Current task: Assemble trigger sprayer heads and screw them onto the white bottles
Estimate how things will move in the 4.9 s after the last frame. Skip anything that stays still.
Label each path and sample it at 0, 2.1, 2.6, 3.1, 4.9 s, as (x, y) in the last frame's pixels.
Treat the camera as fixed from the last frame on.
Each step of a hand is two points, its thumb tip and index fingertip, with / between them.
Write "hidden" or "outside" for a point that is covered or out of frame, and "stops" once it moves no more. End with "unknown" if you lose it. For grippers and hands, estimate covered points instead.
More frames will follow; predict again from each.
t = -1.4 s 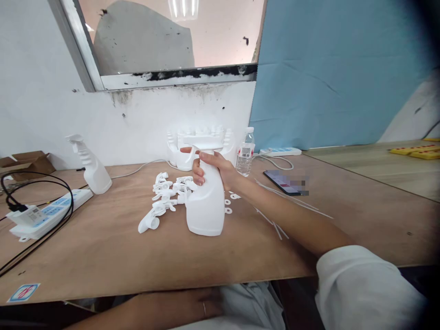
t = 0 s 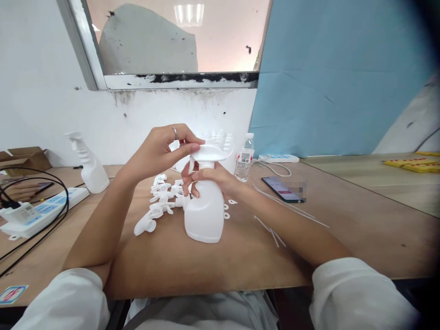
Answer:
white spray bottle with trigger head: (204, 202) (101, 169) (102, 169) stops
left hand: (200, 145)/(200, 148) (88, 139)/(82, 140) (109, 139)/(101, 140) (182, 158)/(181, 157) (224, 235)/(240, 223)

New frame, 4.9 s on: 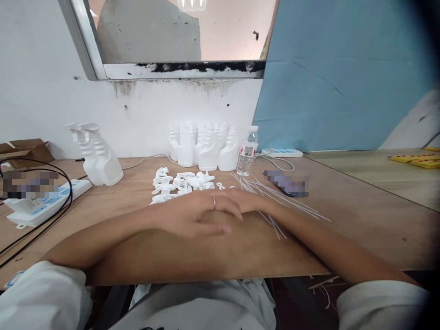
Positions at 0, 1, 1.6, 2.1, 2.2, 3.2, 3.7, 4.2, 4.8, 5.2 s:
white trigger sprayer head: hidden (209, 198) (210, 205) (210, 205) (210, 205) (209, 203) (211, 204) stops
left hand: (226, 226)/(243, 214) (216, 205)/(214, 192) (214, 212)/(212, 206) (212, 212)/(210, 205) (212, 212)/(209, 206) (212, 211)/(209, 200) (212, 212)/(211, 196) (212, 210)/(216, 200) stops
right hand: (221, 209)/(218, 206) (218, 202)/(211, 199) (216, 213)/(215, 205) (215, 206)/(215, 206) (216, 205)/(215, 206) (216, 206)/(212, 200) (216, 201)/(210, 202) (268, 191)/(273, 192) (271, 199)/(276, 198) (269, 197)/(273, 197)

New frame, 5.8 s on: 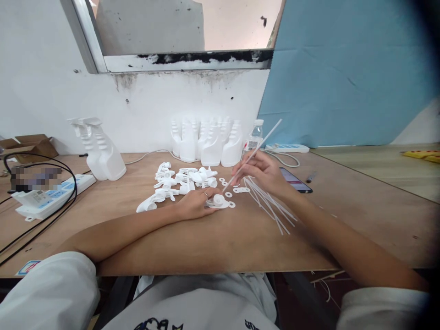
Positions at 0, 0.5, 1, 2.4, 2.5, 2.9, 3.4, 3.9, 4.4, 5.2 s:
white plastic bottle: (211, 149) (211, 149) (211, 149) (211, 149) (211, 149) (211, 149) (214, 150) (198, 141) (198, 143) (207, 160)
white trigger sprayer head: (217, 202) (218, 202) (218, 202) (218, 194) (220, 192) (246, 143) (313, 59) outside (396, 25) (272, 81)
thin white dip tube: (252, 154) (254, 154) (248, 157) hidden hidden hidden (257, 116) (280, 83) (263, 93) (242, 114)
left hand: (217, 209)/(223, 197) (217, 209)/(223, 196) (217, 209)/(223, 195) (222, 201)/(215, 171) (226, 197)/(216, 166) (221, 138)/(220, 127) (217, 141)/(214, 135) (201, 135)/(203, 124) (197, 140)/(201, 130) (214, 148)/(218, 134)
right hand: (242, 166)/(246, 164) (242, 168)/(245, 167) (230, 181)/(231, 177) (226, 180)/(220, 173) (230, 180)/(222, 168) (237, 153)/(237, 143) (280, 80)/(278, 86) (387, 29)/(367, 40) (332, 54)/(328, 55) (248, 107)/(246, 103)

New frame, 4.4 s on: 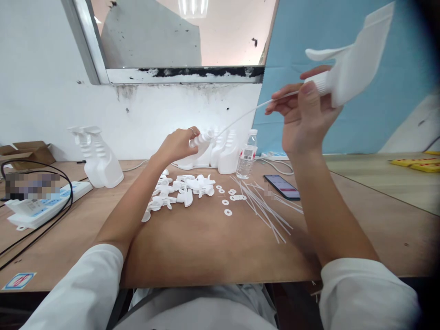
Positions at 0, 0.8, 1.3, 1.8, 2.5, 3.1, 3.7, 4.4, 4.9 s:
white plastic bottle: (195, 152) (202, 170) (198, 187) (199, 194) (199, 196) (199, 196) (201, 196) (201, 196) (203, 201)
white trigger sprayer head: (357, 60) (260, 99) (223, 127) (205, 144) (202, 142) (202, 143) (204, 144) stops
thin white dip tube: (253, 109) (235, 126) hidden hidden hidden hidden hidden hidden hidden
left hand: (194, 149)/(198, 139) (209, 157)/(214, 144) (210, 160)/(204, 157) (203, 135)/(198, 126) (205, 143)/(202, 143) (208, 144)/(199, 144) (207, 146)/(200, 144) (208, 146)/(200, 145) (204, 146)/(198, 145)
right hand: (308, 80)/(307, 79) (239, 121)/(238, 117) (212, 137)/(209, 146) (196, 159)/(193, 160) (200, 164)/(193, 160) (199, 157)/(195, 151) (198, 160)/(197, 153) (201, 158)/(198, 155) (191, 166)/(194, 166)

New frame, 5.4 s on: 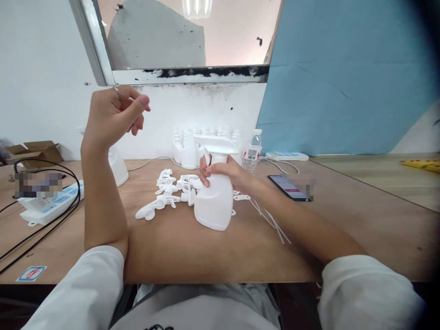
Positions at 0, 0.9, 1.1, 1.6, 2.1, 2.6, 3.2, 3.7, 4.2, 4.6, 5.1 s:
white plastic bottle: (214, 201) (203, 202) (175, 191) (131, 163) (123, 168) (121, 167) (125, 167) stops
white trigger sprayer head: (219, 147) (206, 147) (174, 124) (130, 125) (116, 132) (111, 132) stops
white trigger sprayer head: hidden hidden hidden (191, 195) (191, 195) (191, 195) (191, 195) (193, 198) (209, 207) (214, 210) (212, 211)
left hand: (149, 99)/(146, 112) (194, 139)/(184, 153) (162, 114)/(151, 135) (126, 125)/(122, 130) (115, 132)/(116, 135) (115, 134)/(111, 136) (187, 173)/(185, 169) (184, 203)/(189, 196) (216, 206)/(212, 205) (221, 216)/(218, 208) (223, 218)/(220, 206)
right hand: (206, 172)/(205, 170) (195, 180)/(187, 168) (198, 175)/(191, 154) (225, 149)/(226, 163) (233, 142)/(239, 161) (235, 141)/(240, 158) (238, 201)/(234, 204) (233, 210)/(227, 210) (226, 208)/(227, 207) (226, 194)/(225, 196) (223, 211)/(217, 213)

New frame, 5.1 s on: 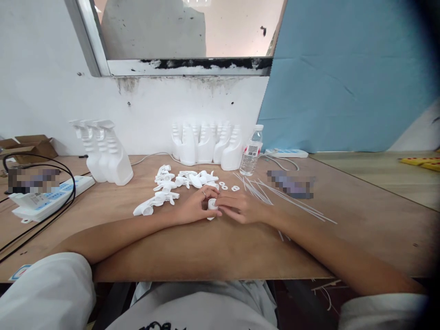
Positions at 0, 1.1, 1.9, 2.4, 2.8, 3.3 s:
left hand: (222, 215)/(220, 203) (212, 227)/(213, 210) (212, 225)/(212, 202) (217, 226)/(214, 197) (216, 218)/(218, 200) (216, 217)/(216, 211)
right hand: (223, 208)/(216, 210) (218, 212)/(215, 211) (216, 211)/(209, 207) (216, 214)/(212, 211) (225, 190)/(219, 193) (254, 208)/(264, 204)

